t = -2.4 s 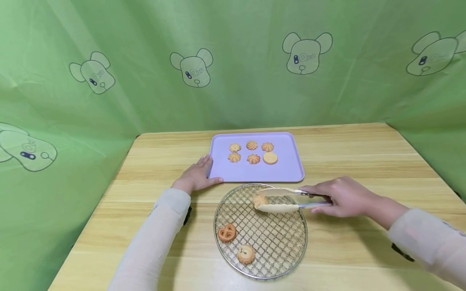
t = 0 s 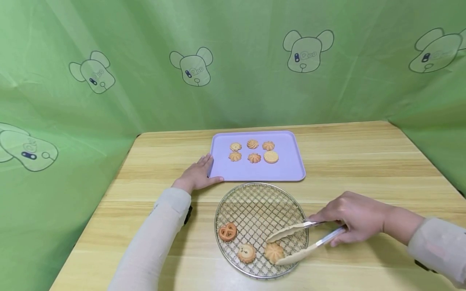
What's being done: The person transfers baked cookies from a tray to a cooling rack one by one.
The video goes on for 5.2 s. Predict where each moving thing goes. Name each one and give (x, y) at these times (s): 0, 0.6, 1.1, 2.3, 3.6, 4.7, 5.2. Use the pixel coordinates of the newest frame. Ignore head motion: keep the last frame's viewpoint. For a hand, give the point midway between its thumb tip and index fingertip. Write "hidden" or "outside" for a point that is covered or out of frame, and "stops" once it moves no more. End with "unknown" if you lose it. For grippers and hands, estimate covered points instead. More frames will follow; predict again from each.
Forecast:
metal tongs with cream tips: (312, 235) (309, 224) (304, 204) (295, 172) (291, 166) (293, 164) (291, 168)
right hand: (328, 229) (325, 219) (321, 202) (314, 175) (310, 168) (313, 168) (310, 172)

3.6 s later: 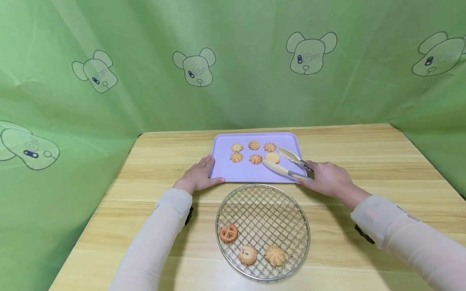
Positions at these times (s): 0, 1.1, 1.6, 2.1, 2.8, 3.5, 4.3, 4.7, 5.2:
metal tongs with cream tips: (293, 167) (295, 165) (293, 170) (282, 184) (268, 199) (263, 208) (264, 205) (267, 198) (269, 181)
flat round sandwich biscuit: (272, 158) (274, 156) (267, 160) (253, 175) (237, 197) (233, 207) stops
right hand: (312, 170) (315, 170) (312, 174) (302, 187) (290, 201) (284, 206) (284, 204) (286, 197) (289, 183)

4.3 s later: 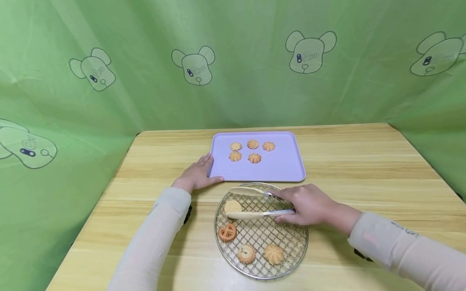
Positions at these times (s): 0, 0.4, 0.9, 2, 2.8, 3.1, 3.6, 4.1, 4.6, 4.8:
metal tongs with cream tips: (264, 204) (266, 197) (268, 180) (275, 167) (274, 164) (275, 163) (276, 163) (278, 166) (280, 174) (282, 178)
browned flower-shaped cookie: (255, 158) (255, 158) (255, 158) (255, 158) (255, 158) (256, 157) (256, 157) (254, 157) (252, 167) (251, 172)
right hand: (284, 203) (285, 196) (288, 182) (294, 170) (293, 168) (293, 167) (294, 167) (297, 169) (300, 177) (302, 180)

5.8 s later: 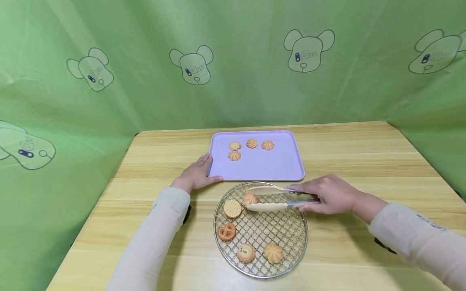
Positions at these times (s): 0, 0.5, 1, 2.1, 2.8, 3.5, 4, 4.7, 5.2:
metal tongs with cream tips: (286, 197) (288, 208) (289, 215) (287, 212) (282, 190) (281, 170) (283, 163) (286, 157) (285, 155)
browned flower-shaped cookie: (250, 200) (252, 214) (252, 226) (254, 231) stops
right hand: (305, 197) (305, 205) (305, 211) (304, 207) (300, 189) (300, 172) (301, 165) (302, 160) (301, 159)

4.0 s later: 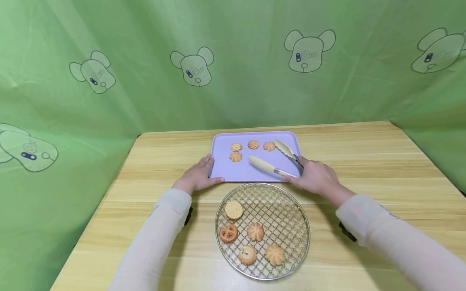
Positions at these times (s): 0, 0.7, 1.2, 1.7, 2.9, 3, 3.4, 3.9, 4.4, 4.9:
metal tongs with cream tips: (285, 164) (287, 157) (286, 156) (286, 155) (290, 156) (290, 156) (289, 165) (283, 176) (283, 185) (284, 192)
golden flower-shaped cookie: (269, 146) (269, 146) (269, 146) (269, 145) (269, 146) (269, 146) (262, 153) (253, 169) (250, 184) (250, 195)
right hand: (302, 165) (303, 161) (303, 160) (301, 159) (308, 161) (308, 162) (307, 167) (304, 178) (302, 186) (302, 192)

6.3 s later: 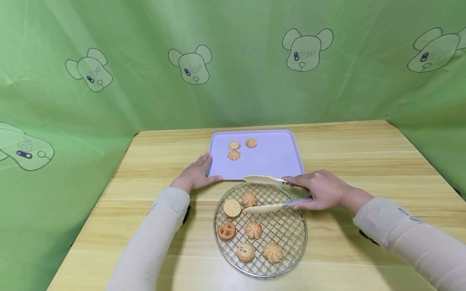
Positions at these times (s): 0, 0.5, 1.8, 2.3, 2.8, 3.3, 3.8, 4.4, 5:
metal tongs with cream tips: (282, 193) (276, 190) (257, 166) (255, 163) (254, 163) (253, 163) (255, 161) (263, 163) (271, 167)
golden flower-shaped cookie: (234, 155) (234, 155) (234, 155) (234, 155) (234, 155) (234, 155) (236, 153) (242, 153) (244, 159)
right hand: (299, 191) (292, 188) (276, 166) (273, 166) (272, 166) (270, 166) (272, 164) (282, 165) (291, 170)

